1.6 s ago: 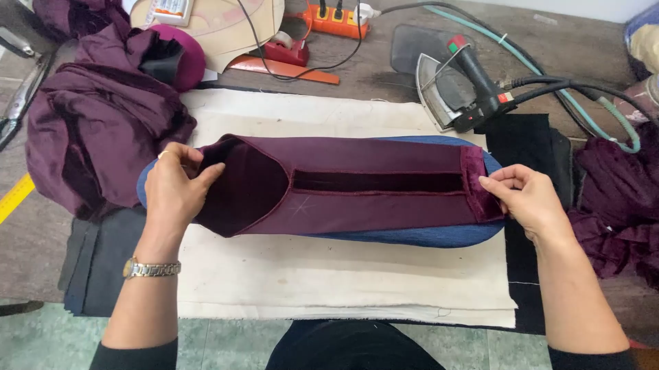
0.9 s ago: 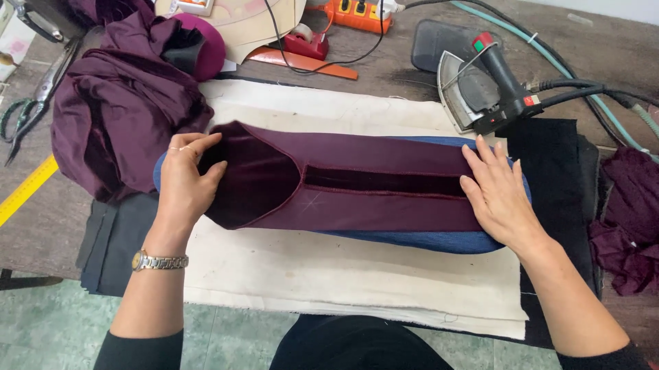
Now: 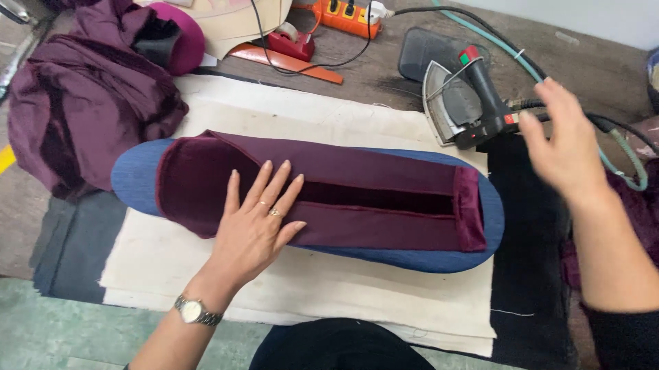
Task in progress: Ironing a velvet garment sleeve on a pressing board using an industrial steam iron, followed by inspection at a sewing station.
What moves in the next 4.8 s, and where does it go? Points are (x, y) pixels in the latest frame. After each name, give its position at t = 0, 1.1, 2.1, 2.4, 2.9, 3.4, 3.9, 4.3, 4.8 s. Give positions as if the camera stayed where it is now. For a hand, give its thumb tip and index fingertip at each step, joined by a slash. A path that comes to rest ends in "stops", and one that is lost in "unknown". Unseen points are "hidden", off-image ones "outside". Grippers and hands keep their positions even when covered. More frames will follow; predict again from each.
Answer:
burgundy velvet sleeve: (321, 195) (310, 203) (308, 198) (310, 198) (299, 211) (311, 201) (323, 199) (329, 193) (322, 198)
industrial steam iron: (468, 103) (484, 108) (456, 206) (411, 201) (353, 194) (453, 204) (536, 136) (455, 82) (448, 75)
left hand: (304, 222)/(302, 177) (294, 228)/(286, 183) (312, 222)/(302, 190) (297, 220)/(286, 189) (218, 193)/(222, 187) (207, 177)/(208, 186) (217, 160)/(209, 184) (218, 163)/(213, 182) (244, 154)/(242, 151)
right hand: (525, 118)/(536, 88) (495, 60)/(497, 89) (446, 201)/(463, 197) (393, 195)/(444, 196) (321, 181)/(374, 180) (453, 203)/(472, 196) (536, 100)/(585, 134) (445, 53)/(458, 63) (433, 120)/(420, 71)

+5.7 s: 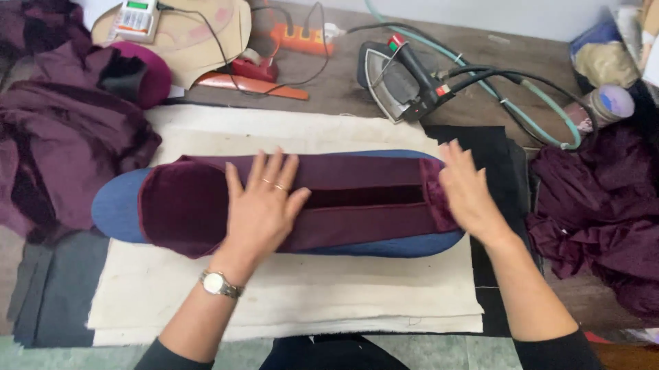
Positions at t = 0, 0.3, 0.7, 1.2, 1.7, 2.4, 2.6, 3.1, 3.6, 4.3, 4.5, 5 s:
burgundy velvet sleeve: (304, 202) (310, 202) (308, 203) (310, 202) (310, 202) (336, 182) (328, 179) (297, 205) (289, 215) (291, 218) (284, 223) (287, 141)
left hand: (308, 192)/(295, 157) (180, 183)/(167, 170) (251, 189)/(238, 199) (196, 200)/(167, 185) (262, 198)/(252, 200) (234, 187)/(232, 146) (219, 190)/(215, 130) (198, 188)/(195, 156) (195, 215)/(203, 224) (190, 222)/(194, 232) (145, 211)/(177, 223) (158, 166)/(164, 132)
right hand: (447, 173)/(443, 149) (461, 179)/(457, 182) (434, 188)/(438, 191) (444, 182)/(451, 183) (442, 191)/(449, 180) (469, 168)/(470, 163) (461, 160)/(442, 144) (406, 187)/(400, 175) (378, 207)/(369, 199) (387, 196)/(367, 198) (401, 187)/(383, 192) (449, 152)/(442, 132)

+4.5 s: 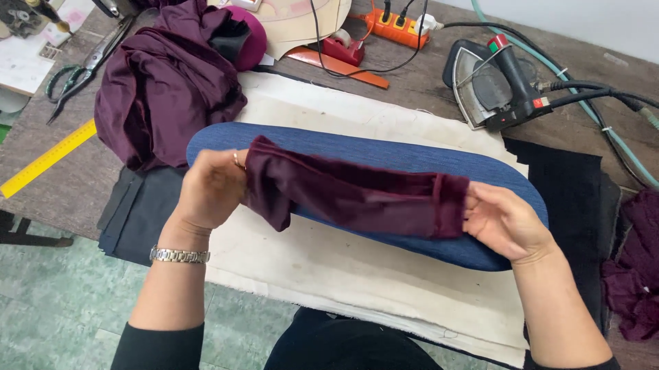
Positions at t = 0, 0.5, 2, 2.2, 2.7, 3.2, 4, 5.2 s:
burgundy velvet sleeve: (350, 195) (380, 114) (366, 183) (366, 184) (362, 187) (361, 200) (360, 194) (363, 191)
industrial steam iron: (496, 85) (496, 85) (496, 85) (496, 85) (496, 85) (500, 86) (573, 145) (563, 135)
left hand: (234, 154)/(258, 171) (265, 110)/(276, 81) (297, 199)/(306, 186) (290, 201)/(299, 193) (276, 187)/(284, 175) (267, 160)/(251, 133) (275, 160)/(253, 131) (279, 162)/(256, 130)
right hand: (475, 190)/(454, 190) (547, 160)/(543, 138) (496, 237)/(482, 228) (495, 234)/(480, 230) (511, 199)/(500, 193) (511, 73)/(526, 72) (600, 113)/(638, 151) (569, 95)/(584, 120)

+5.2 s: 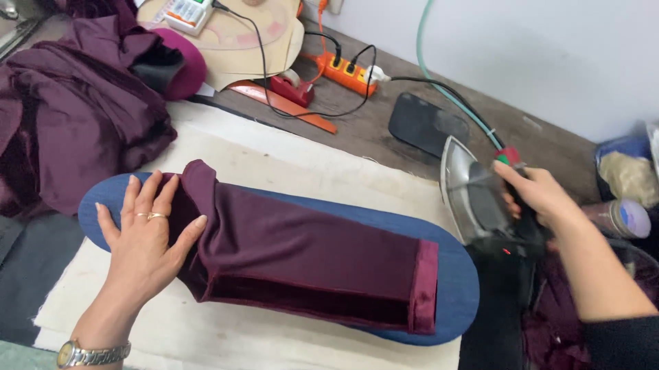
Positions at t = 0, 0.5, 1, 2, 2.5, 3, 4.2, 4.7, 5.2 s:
burgundy velvet sleeve: (299, 252) (298, 259) (305, 247) (291, 246) (288, 246) (263, 235) (278, 244) (251, 232) (288, 243)
industrial steam iron: (489, 200) (442, 170) stops
left hand: (202, 220)/(176, 180) (201, 219)/(176, 178) (215, 211)/(222, 173) (161, 231)/(135, 202) (127, 218)/(116, 214) (54, 153)/(75, 132) (124, 205)/(116, 204) (21, 80)/outside (115, 199)/(126, 194)
right hand: (494, 164)/(506, 188) (445, 140)/(451, 156) (425, 251)/(420, 230) (425, 249)/(427, 246) (431, 242)/(434, 241) (451, 232)/(458, 212) (428, 278)/(427, 277) (477, 228)/(475, 224) (434, 278)/(435, 266)

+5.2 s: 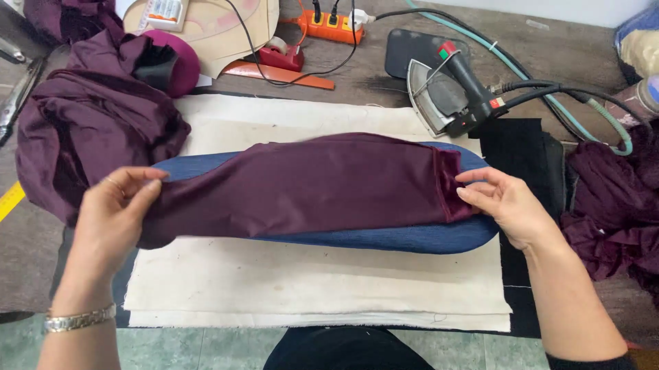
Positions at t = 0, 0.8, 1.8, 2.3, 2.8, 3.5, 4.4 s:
industrial steam iron: (453, 95) (453, 95) (453, 95) (453, 95) (453, 95) (451, 91) (532, 113)
left hand: (158, 183)/(165, 178) (165, 213)/(154, 191) (313, 171)/(313, 143) (415, 233)/(412, 173) (432, 242)/(432, 183) (471, 223)/(461, 172) (250, 195)/(245, 172)
right hand: (459, 192)/(458, 182) (465, 196)/(463, 191) (467, 140)/(461, 125) (459, 160)/(442, 146) (445, 153)/(436, 146) (461, 70)/(467, 75) (567, 62)/(587, 100)

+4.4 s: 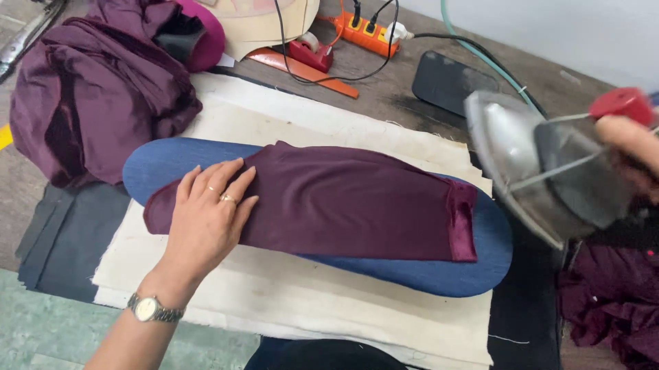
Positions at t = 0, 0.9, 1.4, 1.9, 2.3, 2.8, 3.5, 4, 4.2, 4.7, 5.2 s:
burgundy velvet sleeve: (314, 203) (313, 201) (333, 210) (335, 211) (338, 205) (326, 204) (141, 143) outside outside outside (19, 85)
industrial steam iron: (556, 170) (576, 251) (535, 244) (489, 127) (473, 116) (456, 105) stops
left hand: (253, 196)/(252, 170) (218, 180)/(232, 157) (350, 188)/(349, 160) (357, 189)/(347, 159) (351, 178)/(343, 154) (215, 174)/(198, 164) outside outside outside outside outside
right hand: (606, 128)/(619, 171) (584, 219)/(614, 254) (544, 225)/(549, 234) (486, 93)/(499, 109) (479, 89)/(492, 105) (464, 202)/(467, 204) (362, 98)/(358, 96) outside outside outside (178, 8)/outside

